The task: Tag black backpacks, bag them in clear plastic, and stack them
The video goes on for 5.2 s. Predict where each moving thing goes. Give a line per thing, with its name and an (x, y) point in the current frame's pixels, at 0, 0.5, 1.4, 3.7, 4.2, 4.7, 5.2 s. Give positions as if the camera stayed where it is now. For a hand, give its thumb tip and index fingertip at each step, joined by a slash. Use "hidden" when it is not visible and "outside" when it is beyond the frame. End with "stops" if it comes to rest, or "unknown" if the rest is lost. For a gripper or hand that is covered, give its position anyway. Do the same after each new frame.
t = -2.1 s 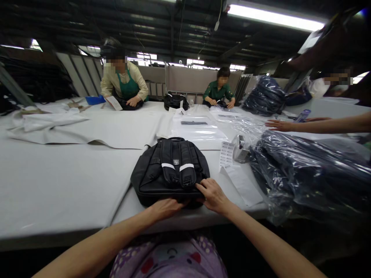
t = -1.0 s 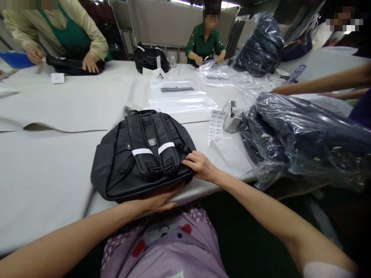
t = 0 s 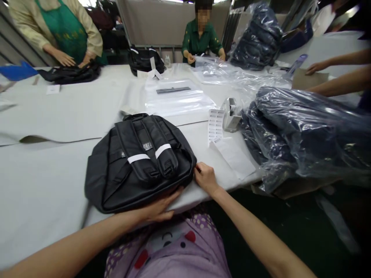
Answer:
black backpack: (141, 163) (124, 176) (121, 176) (120, 118) (118, 109) stops
white paper hang tags: (126, 114) (126, 114) (126, 114) (126, 114) (136, 110) (136, 97) (135, 93)
left hand: (172, 214)/(184, 192) (162, 220)/(167, 197) (126, 214)/(131, 197) (120, 121)/(127, 124) (132, 105)/(134, 110) (117, 86)/(126, 95) (136, 97)/(138, 99)
right hand: (197, 171)/(196, 175) (187, 173)/(172, 176) (187, 185)/(175, 178) (160, 114)/(162, 116) (146, 109)/(148, 113) (140, 93)/(145, 89) (141, 83)/(141, 91)

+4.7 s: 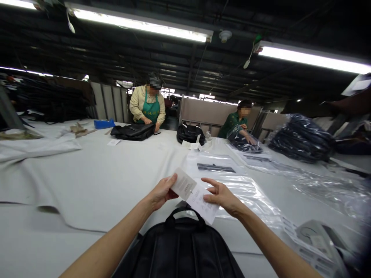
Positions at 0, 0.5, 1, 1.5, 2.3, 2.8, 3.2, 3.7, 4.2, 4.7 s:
white paper hang tags: (194, 195) (195, 189) (181, 178) (189, 182) (201, 188) (188, 200) (192, 222) (187, 247) (183, 236) (202, 267)
left hand: (177, 174)/(180, 181) (193, 192)/(190, 188) (177, 182)/(185, 186) (184, 182)/(188, 186) (189, 199)/(189, 202) (190, 190)/(188, 203) (196, 209)/(195, 211) (201, 216)/(192, 214) (204, 201)/(202, 205) (187, 202)/(182, 204)
right hand: (205, 197)/(203, 179) (207, 179)/(201, 185) (199, 206)/(194, 193) (192, 200)/(188, 189) (207, 188)/(208, 192) (189, 205)/(188, 204) (194, 209)/(191, 206) (188, 241)/(184, 237) (185, 228)/(181, 230) (203, 253)/(198, 254)

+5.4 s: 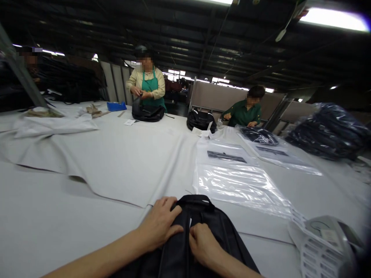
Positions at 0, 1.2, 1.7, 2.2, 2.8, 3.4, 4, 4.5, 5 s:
black backpack: (188, 247) (193, 250) (193, 247) (196, 248) (196, 255) (190, 252) (185, 250) (187, 247) (190, 242)
white paper hang tags: (191, 225) (198, 248) (198, 248) (198, 248) (198, 248) (198, 248) (200, 238) (166, 238) (195, 228)
left hand: (180, 230)/(179, 218) (181, 218)/(205, 216) (196, 232)/(196, 227) (195, 227)/(201, 225) (201, 231)/(207, 227) (181, 208)/(180, 206) (182, 207)/(174, 207) (180, 194)/(175, 204) (173, 238)/(188, 222)
right hand: (189, 238)/(193, 253) (230, 223)/(215, 215) (228, 229)/(219, 222) (222, 220)/(221, 223) (227, 226)/(223, 229) (229, 209)/(221, 206) (208, 220)/(208, 208) (191, 231)/(186, 229) (213, 208)/(208, 207)

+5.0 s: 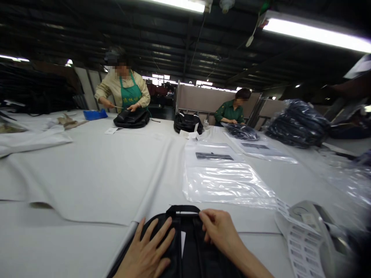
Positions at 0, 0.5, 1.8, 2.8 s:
black backpack: (183, 251) (187, 228) stops
clear plastic bag: (221, 172) (222, 171) (223, 174) (207, 170)
left hand: (162, 252)/(177, 231) (188, 174)/(185, 180) (195, 175)/(194, 175) (161, 163)/(162, 162)
right hand: (202, 211)/(197, 211) (211, 183)/(211, 188) (206, 176)/(207, 178) (244, 183)/(245, 184)

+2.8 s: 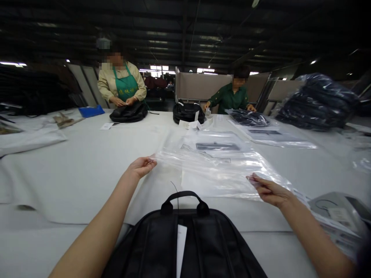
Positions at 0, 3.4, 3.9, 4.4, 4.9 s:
black backpack: (183, 251) hidden hidden (190, 257) (185, 257)
clear plastic bag: (209, 162) hidden hidden (188, 250) (185, 249)

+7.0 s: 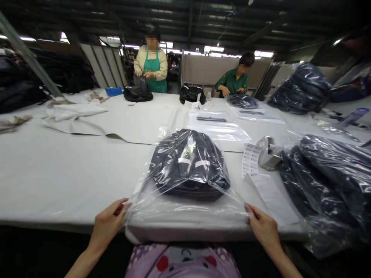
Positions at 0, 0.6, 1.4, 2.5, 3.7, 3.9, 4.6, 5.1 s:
clear plastic bag: (188, 178) (189, 180) (186, 175) (187, 175) (185, 174) (185, 174) (187, 172) (187, 162)
left hand: (130, 202)/(127, 199) (201, 232)/(207, 216) (217, 241)/(214, 219) (154, 203)/(167, 196) (170, 195)/(177, 200) (170, 196)/(178, 198) (172, 198)/(176, 200) (167, 193)/(169, 198)
right hand: (247, 205)/(246, 202) (217, 221)/(212, 208) (216, 189)/(213, 176) (224, 201)/(220, 192) (207, 193)/(202, 194) (205, 200)/(201, 196) (207, 206)/(211, 206) (210, 186)/(207, 188)

